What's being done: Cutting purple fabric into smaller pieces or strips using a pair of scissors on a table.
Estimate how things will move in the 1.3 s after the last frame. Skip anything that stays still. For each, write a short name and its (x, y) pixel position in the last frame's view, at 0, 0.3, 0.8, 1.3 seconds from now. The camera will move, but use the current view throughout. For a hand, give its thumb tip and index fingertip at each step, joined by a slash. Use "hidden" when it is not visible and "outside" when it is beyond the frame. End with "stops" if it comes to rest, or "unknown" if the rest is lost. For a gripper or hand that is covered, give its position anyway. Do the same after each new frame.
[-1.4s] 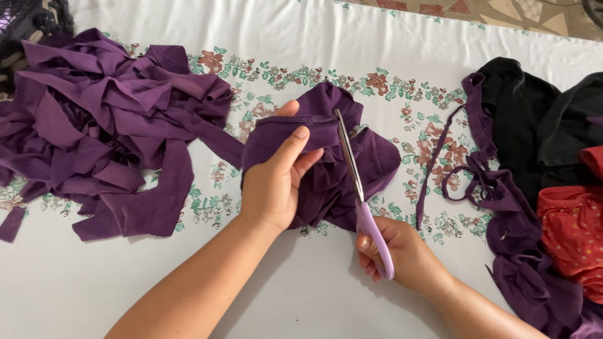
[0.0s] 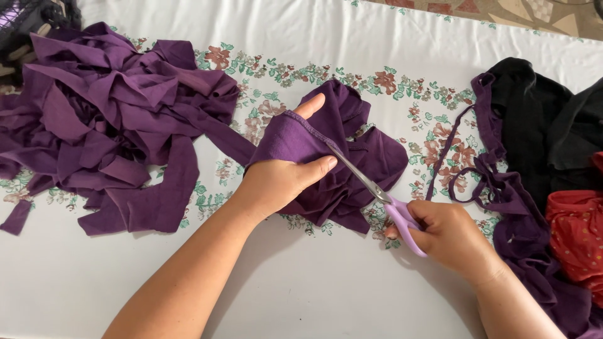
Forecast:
left hand: (331, 161)/(322, 95) (339, 174)/(331, 103) (346, 183)/(337, 109) (350, 185)/(346, 111)
right hand: (390, 229)/(393, 222) (388, 235)/(390, 221) (376, 239)/(389, 234) (377, 232)/(385, 236)

